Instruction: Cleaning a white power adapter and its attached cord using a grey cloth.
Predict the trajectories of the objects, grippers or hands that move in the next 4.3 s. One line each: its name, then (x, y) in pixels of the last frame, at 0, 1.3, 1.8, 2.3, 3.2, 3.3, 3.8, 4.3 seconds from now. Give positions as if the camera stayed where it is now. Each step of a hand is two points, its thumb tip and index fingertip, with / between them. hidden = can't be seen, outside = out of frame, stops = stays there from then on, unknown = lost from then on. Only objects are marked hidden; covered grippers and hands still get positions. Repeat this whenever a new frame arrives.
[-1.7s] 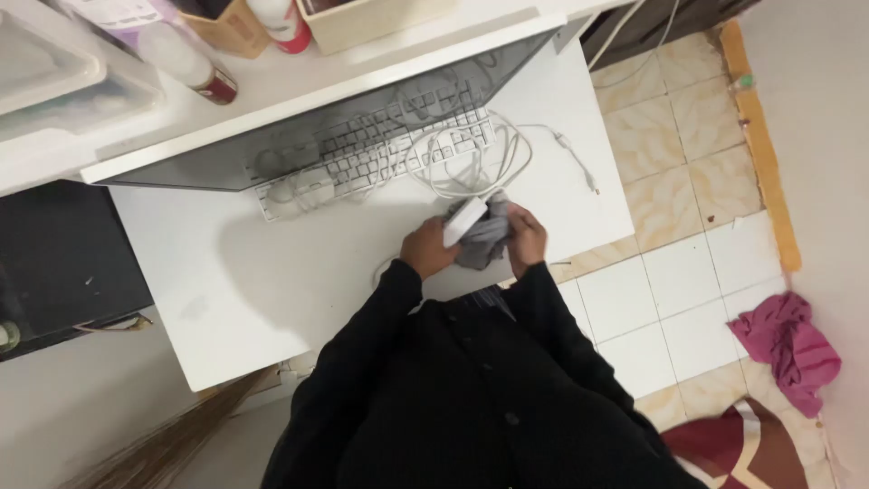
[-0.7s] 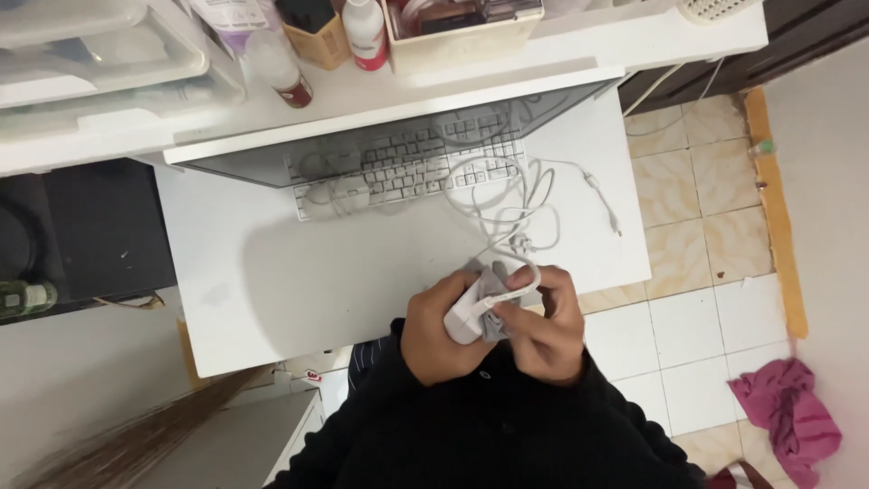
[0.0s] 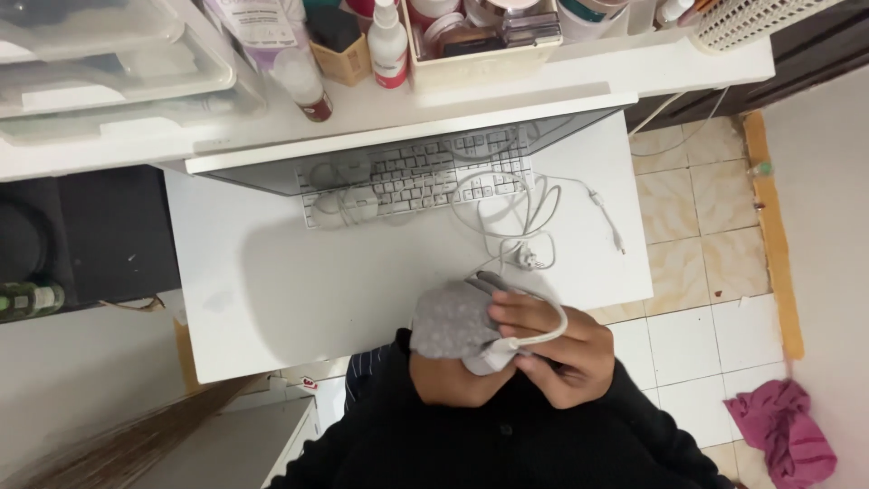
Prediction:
white power adapter brick: (489, 357) (451, 327) (483, 349) (464, 323) (460, 332) (440, 297) (455, 312) (426, 274)
white adapter cord: (519, 224) (518, 236) (524, 236) (514, 229) (497, 216) (498, 215) (499, 219) (505, 219)
grey cloth: (454, 319) (437, 289) (440, 317) (432, 267) (462, 351) (465, 293) (460, 272) (486, 310)
left hand: (520, 359)/(529, 341) (484, 316)/(493, 293) (508, 344)/(510, 320) (483, 325)/(471, 284) (464, 313)/(455, 279) (463, 300)/(439, 259) (480, 312)/(465, 277) (462, 280)/(435, 248)
right hand: (525, 356)/(512, 323) (514, 346)/(505, 307) (492, 332)/(466, 336) (490, 304)/(472, 278) (447, 282)/(432, 266) (448, 288)/(435, 265) (459, 280)/(439, 262) (522, 306)/(505, 292)

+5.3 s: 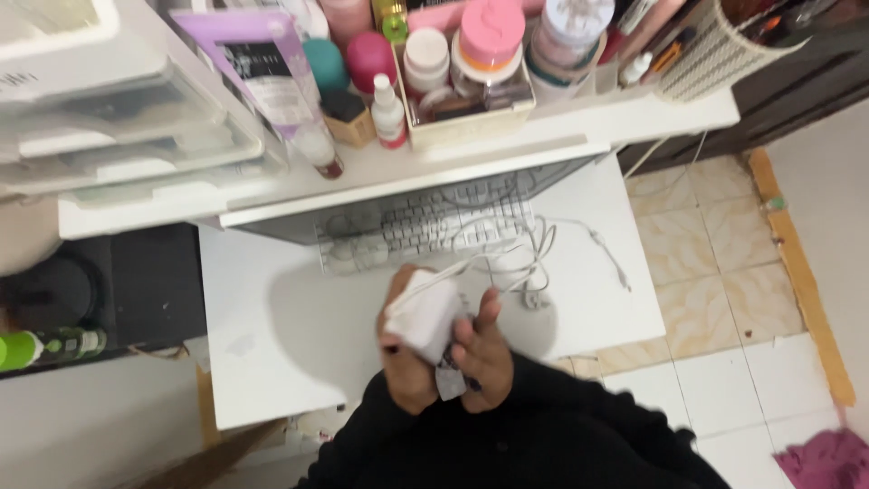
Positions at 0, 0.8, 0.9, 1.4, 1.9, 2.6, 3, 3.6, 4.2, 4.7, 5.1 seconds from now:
white power adapter brick: (426, 312) (438, 321) (438, 329) (479, 343) (491, 324) (415, 287) (426, 302) (419, 306) (441, 302) (443, 305) (411, 307)
white adapter cord: (509, 255) (513, 277) (512, 265) (521, 263) (527, 249) (479, 261) (456, 294) (471, 308) (474, 309) (471, 308) (461, 293)
grey cloth: (452, 376) (461, 372) (471, 345) (470, 306) (503, 288) (576, 239) (464, 292) (509, 301) (521, 279) (519, 271) (522, 285)
left hand: (384, 340)/(437, 284) (394, 349)/(454, 299) (393, 354)/(447, 289) (482, 359)/(477, 292) (504, 342)/(480, 303) (447, 316)/(414, 259) (462, 327)/(424, 287) (444, 332)/(409, 288) (467, 326)/(435, 284) (467, 324)/(438, 293) (431, 319)/(405, 294)
right hand: (475, 390)/(459, 348) (473, 384)/(462, 376) (483, 318)/(510, 293) (494, 317)/(490, 299) (534, 297)/(524, 279) (613, 200)/(589, 191) (457, 277)/(454, 282) (488, 298)/(468, 292) (478, 305)/(450, 266) (477, 305)/(456, 265) (497, 296)/(477, 263)

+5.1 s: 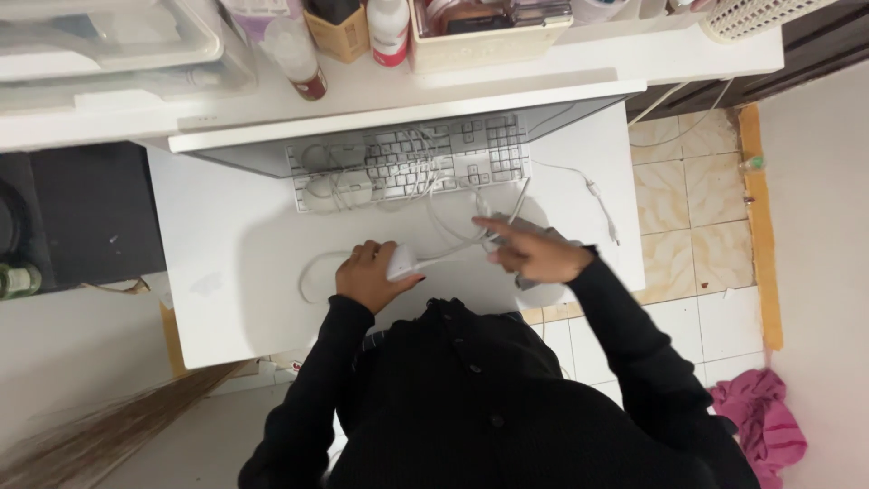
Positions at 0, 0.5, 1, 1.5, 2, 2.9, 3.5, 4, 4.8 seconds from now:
white power adapter brick: (399, 262) (341, 286) (375, 294) stops
white adapter cord: (455, 251) (455, 261) (502, 279) (490, 288) (490, 281) (452, 252) (476, 238) (542, 247) (544, 299)
grey cloth: (523, 249) (512, 242) (528, 277) (512, 270) (511, 291) (501, 251) (557, 229) (590, 222) (638, 322)
left hand: (419, 276)/(393, 248) (411, 279)/(398, 247) (473, 289)/(474, 288) (467, 291)/(469, 292) (477, 280)/(471, 284) (383, 258)/(385, 263) (344, 273)/(349, 277) (417, 264)/(431, 262) (498, 311)/(501, 304)
right hand: (495, 259)/(475, 220) (521, 258)/(501, 221) (535, 279)/(488, 239) (510, 275)/(482, 242) (500, 273)/(471, 252) (511, 233)/(490, 220) (607, 187)/(587, 167) (667, 185)/(647, 162) (618, 282)/(570, 234)

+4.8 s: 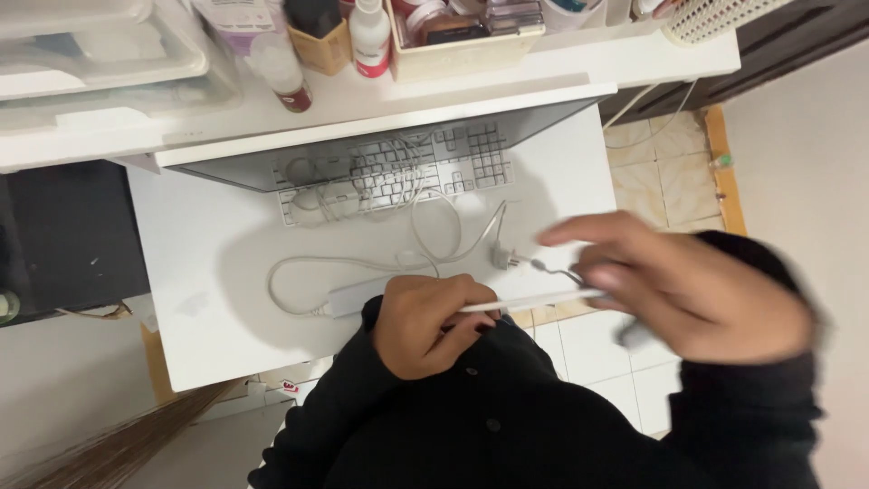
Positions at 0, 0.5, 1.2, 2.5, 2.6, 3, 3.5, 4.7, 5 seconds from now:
white adapter cord: (530, 300) (504, 289) (501, 306) (501, 279) (505, 287) (501, 286) (506, 290) (463, 257) (474, 283)
grey cloth: (618, 315) (544, 227) (550, 224) (524, 294) (535, 280) (513, 315) (513, 302) (489, 281) (486, 302)
left hand: (487, 315)/(490, 308) (476, 299)/(477, 297) (497, 313)/(497, 307) (460, 296)/(463, 293) (471, 302)/(474, 300) (473, 293)/(473, 288) (478, 304)/(480, 293) (407, 268)/(417, 256) (462, 288)/(462, 278)
right hand: (597, 279)/(550, 236) (564, 158)/(542, 112) (605, 109)/(562, 84) (554, 278)/(561, 282) (547, 282)/(550, 282) (530, 312)/(544, 305) (538, 295)/(554, 290) (521, 268)/(529, 276) (484, 287)/(501, 289)

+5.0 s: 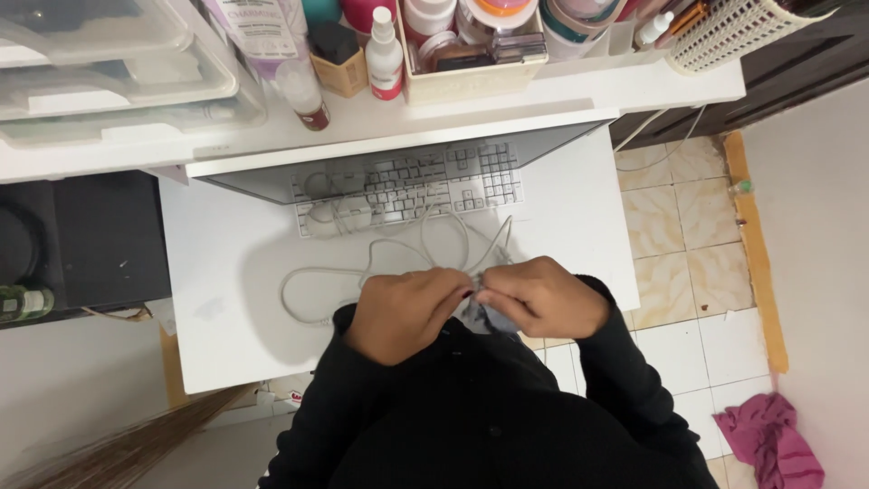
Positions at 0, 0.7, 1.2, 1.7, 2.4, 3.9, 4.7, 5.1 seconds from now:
white adapter cord: (474, 292) (476, 300) (477, 302) (491, 308) (484, 299) (489, 291) (461, 287) (498, 289)
grey cloth: (486, 311) (493, 310) (488, 308) (505, 308) (506, 308) (496, 308) (528, 256) (516, 268)
left hand: (462, 296)/(462, 286) (452, 314)/(458, 302) (465, 307)/(468, 300) (477, 309)/(474, 305) (464, 308)/(467, 301) (471, 300)/(469, 297) (445, 308)/(449, 300) (467, 315)/(475, 302)
right hand: (484, 297)/(501, 299) (515, 292)/(527, 296) (492, 302)/(514, 305) (506, 299)/(524, 303) (505, 298)/(527, 305) (511, 288)/(521, 293) (545, 249)/(518, 225) (556, 244)/(526, 220)

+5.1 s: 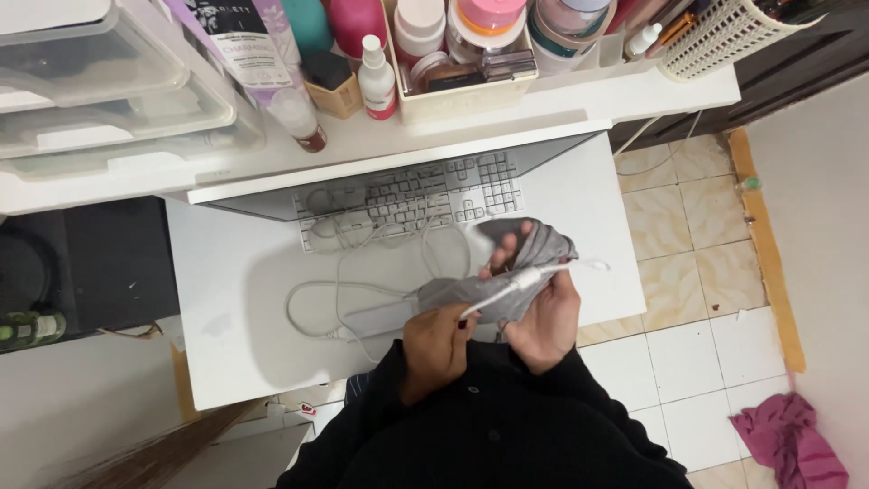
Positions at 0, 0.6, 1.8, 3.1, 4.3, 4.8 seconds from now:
white adapter cord: (496, 296) (511, 297) (491, 321) (513, 310) (511, 278) (477, 312)
grey cloth: (513, 274) (500, 261) (490, 312) (514, 272) (575, 227) (521, 254)
left hand: (466, 323)/(473, 310) (504, 330)/(485, 323) (486, 334)/(472, 336) (495, 334)/(483, 333) (476, 316)/(475, 317) (486, 326)/(469, 336)
right hand: (553, 249)/(521, 227) (514, 265)/(497, 266) (503, 287)/(490, 283) (551, 255)/(547, 268) (687, 204)/(616, 189) (485, 306)/(476, 287)

